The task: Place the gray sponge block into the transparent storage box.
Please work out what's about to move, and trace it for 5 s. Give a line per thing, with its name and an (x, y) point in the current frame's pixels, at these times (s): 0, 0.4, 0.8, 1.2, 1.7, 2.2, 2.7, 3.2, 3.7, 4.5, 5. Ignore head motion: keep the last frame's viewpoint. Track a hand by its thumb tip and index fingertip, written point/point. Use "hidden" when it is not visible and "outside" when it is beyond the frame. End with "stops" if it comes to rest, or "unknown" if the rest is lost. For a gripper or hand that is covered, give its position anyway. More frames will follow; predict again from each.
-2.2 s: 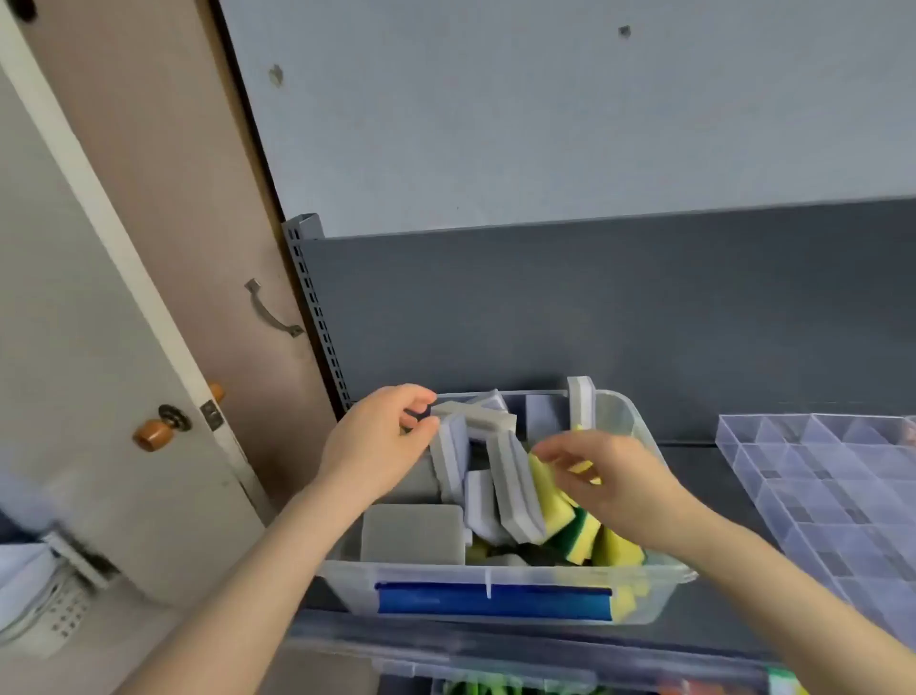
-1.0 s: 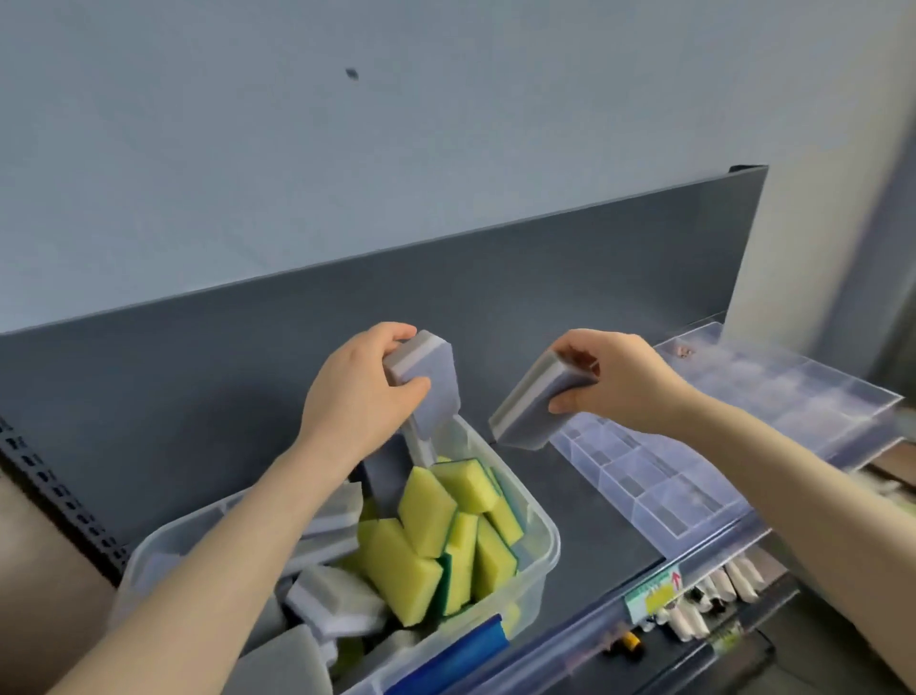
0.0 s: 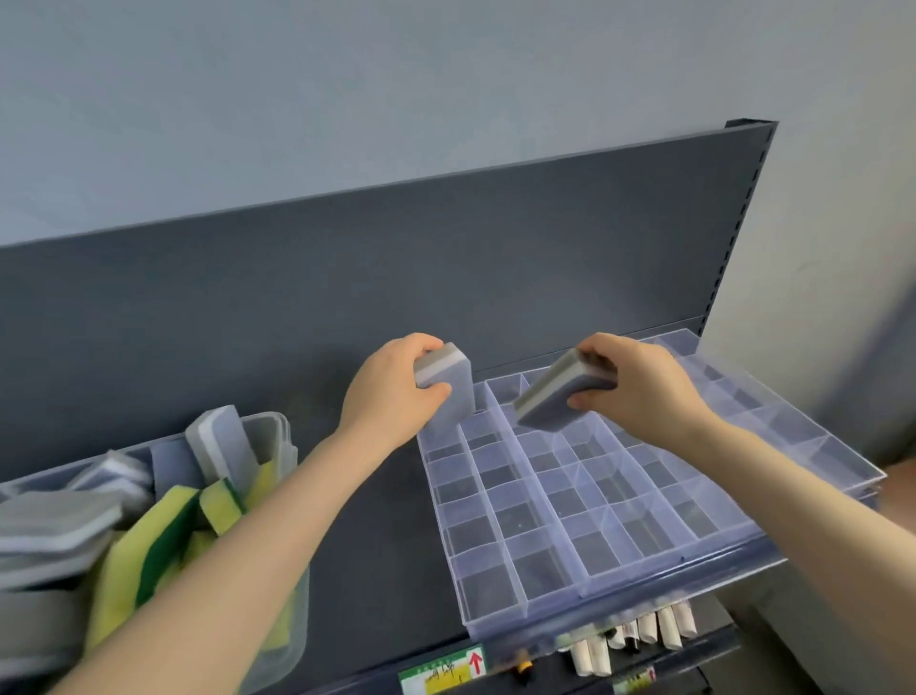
gray sponge block: (447, 390) (503, 361) (595, 327) (655, 309) (670, 316) (669, 331) (663, 348) stops
gray sponge block: (558, 391) (601, 355) (682, 311) (712, 298) (710, 314) (702, 327) (687, 341) (696, 337) stops
left hand: (440, 380)/(440, 343) (500, 355)/(499, 324) (586, 323)/(588, 296) (646, 307)/(643, 283) (663, 313)/(656, 289) (656, 325)/(657, 307) (651, 347)/(648, 328) (662, 339)/(651, 311) (549, 380)/(536, 384) (103, 560)/(95, 547) (4, 491)/outside
right hand: (574, 395)/(580, 362) (612, 358)/(618, 330) (693, 317)/(698, 292) (725, 299)/(719, 281) (721, 308)/(704, 299) (710, 314)/(689, 308) (696, 335)/(687, 332) (700, 330)/(682, 314) (653, 345)/(642, 341) (367, 452)/(339, 415) (227, 426)/(201, 408)

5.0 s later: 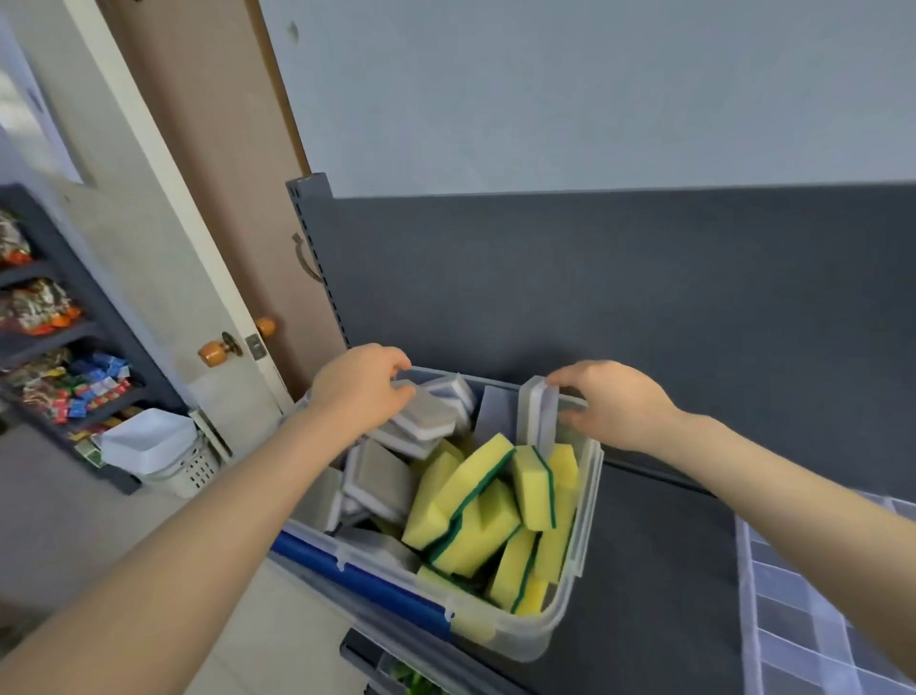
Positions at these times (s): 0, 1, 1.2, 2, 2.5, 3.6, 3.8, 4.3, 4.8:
gray sponge block: (495, 413) (496, 412) (493, 408) (608, 387) (901, 522) outside outside outside outside
gray sponge block: (537, 416) (559, 398) (569, 404) (705, 453) outside hidden hidden outside outside
left hand: (411, 379)/(408, 360) (505, 427)/(501, 396) (510, 391)/(501, 366) (612, 373)/(639, 340) (912, 503)/outside outside outside outside outside
right hand: (562, 403)/(543, 374) (590, 394)/(578, 371) (602, 402)/(598, 382) (745, 466)/(758, 435) outside unknown

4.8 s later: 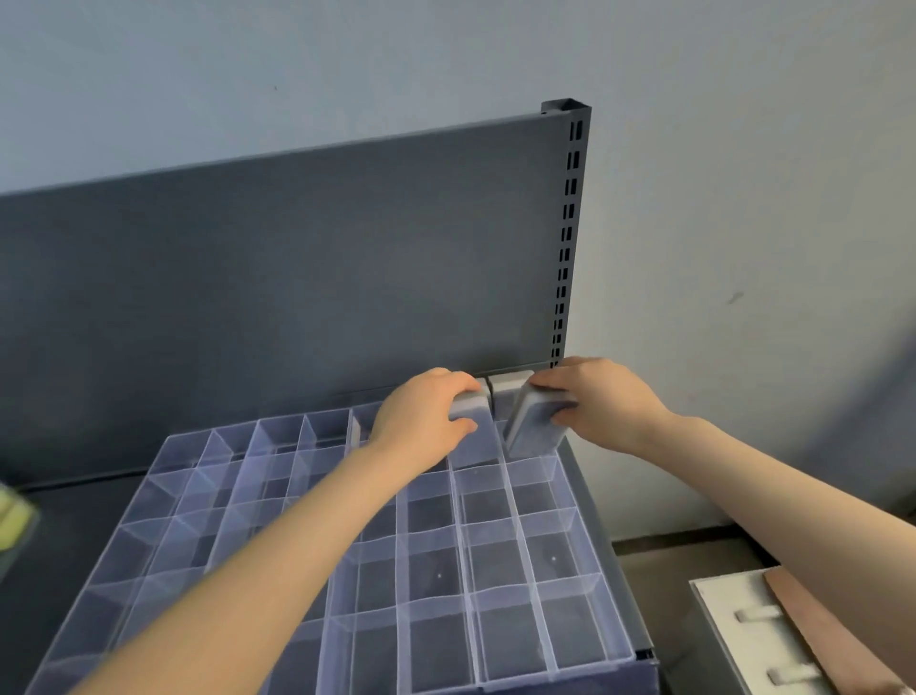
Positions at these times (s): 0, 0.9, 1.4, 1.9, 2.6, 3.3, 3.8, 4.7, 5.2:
gray sponge block: (534, 421) (523, 437) stops
left hand: (473, 414)/(480, 381) (491, 443)/(485, 390) (309, 463)/(302, 439) (4, 583)/(9, 547) outside outside outside outside outside
right hand: (563, 414)/(537, 393) (535, 426)/(513, 399) (452, 428)/(448, 415) (214, 512)/(224, 483) outside outside outside outside outside

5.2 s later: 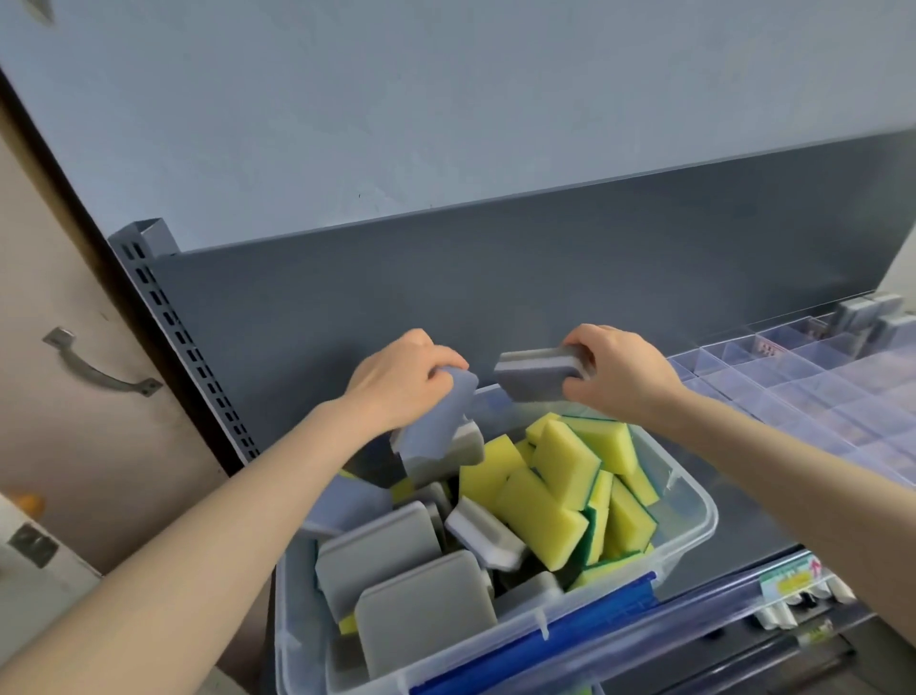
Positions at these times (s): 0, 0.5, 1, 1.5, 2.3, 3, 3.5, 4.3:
gray sponge block: (541, 373) (622, 352) (820, 371) outside outside outside outside outside
gray sponge block: (437, 416) (522, 343) (719, 343) outside outside outside outside outside
left hand: (438, 367)/(467, 367) (512, 354)/(520, 321) (717, 345)/(718, 310) outside outside outside outside outside
right hand: (569, 376)/(564, 351) (647, 356)/(639, 328) (852, 365)/(841, 333) outside outside outside outside outside

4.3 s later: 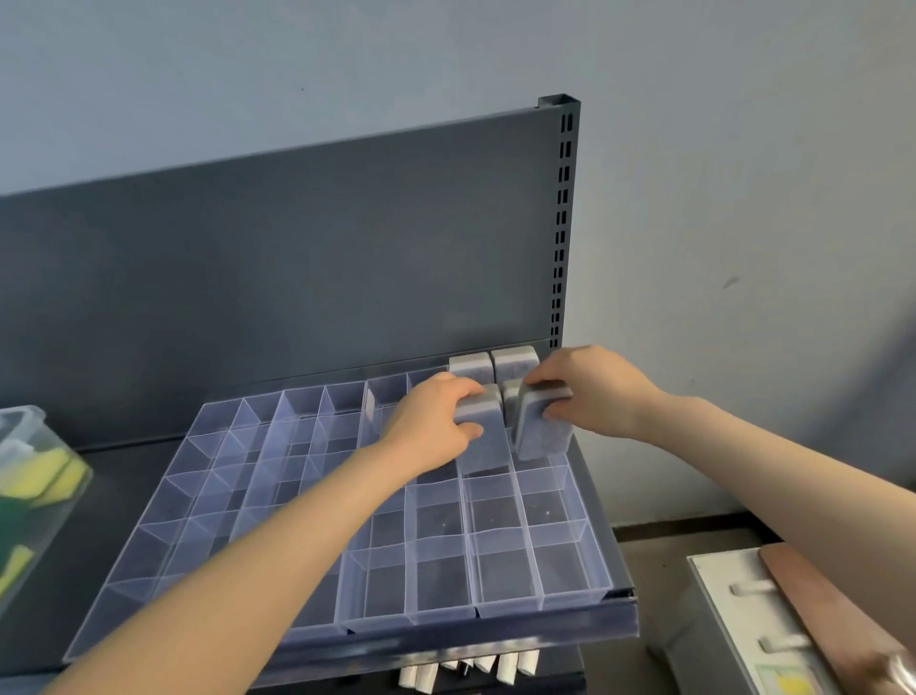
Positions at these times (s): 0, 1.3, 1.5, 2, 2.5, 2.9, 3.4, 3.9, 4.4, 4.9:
gray sponge block: (541, 421) (525, 443) (525, 445) (524, 442) (524, 442) (524, 442) hidden hidden hidden hidden
gray sponge block: (482, 430) (488, 447) (488, 449) (479, 449) (479, 449) (479, 449) hidden hidden hidden hidden
left hand: (479, 420)/(482, 384) (487, 444)/(491, 418) (483, 446)/(489, 420) (467, 430)/(468, 394) (258, 439)/(259, 418) (27, 491)/(39, 462) outside outside outside outside
right hand: (556, 406)/(537, 395) (542, 433)/(520, 425) (542, 434)/(521, 428) (516, 414)/(498, 392) (399, 409)/(386, 397) (170, 445)/(164, 422) outside outside outside outside

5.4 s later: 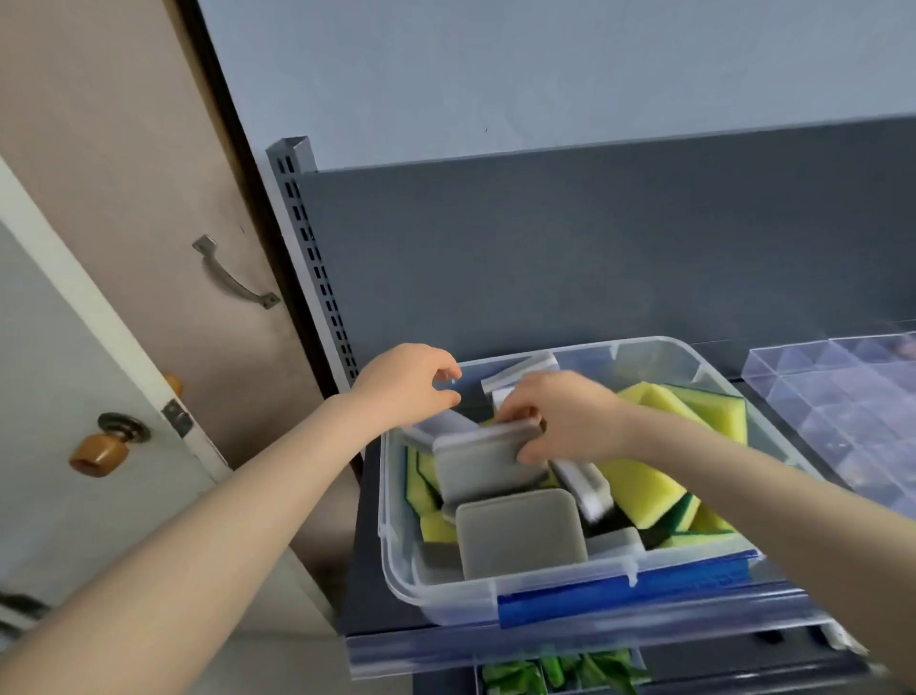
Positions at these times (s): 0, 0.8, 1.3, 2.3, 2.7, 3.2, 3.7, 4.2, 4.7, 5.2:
gray sponge block: (487, 461) (567, 394) (580, 391) (589, 427) (591, 427) (589, 384) (604, 376) (650, 348) outside outside
gray sponge block: (441, 427) (455, 441) (452, 400) (499, 393) (495, 390) (508, 378) (526, 320) (554, 323) (844, 316) outside
left hand: (455, 390)/(460, 374) (459, 451)/(456, 425) (477, 387)/(478, 348) (510, 370)/(509, 336) (501, 370)/(501, 344) (517, 367)/(514, 334) (503, 331)/(498, 299) (553, 343)/(548, 290) (840, 307)/(815, 289) outside
right hand: (519, 454)/(495, 423) (598, 400)/(576, 369) (614, 389)/(586, 358) (611, 394)/(571, 384) (591, 396)/(577, 372) (599, 373)/(579, 330) (614, 362)/(604, 317) (665, 345)/(649, 299) outside outside

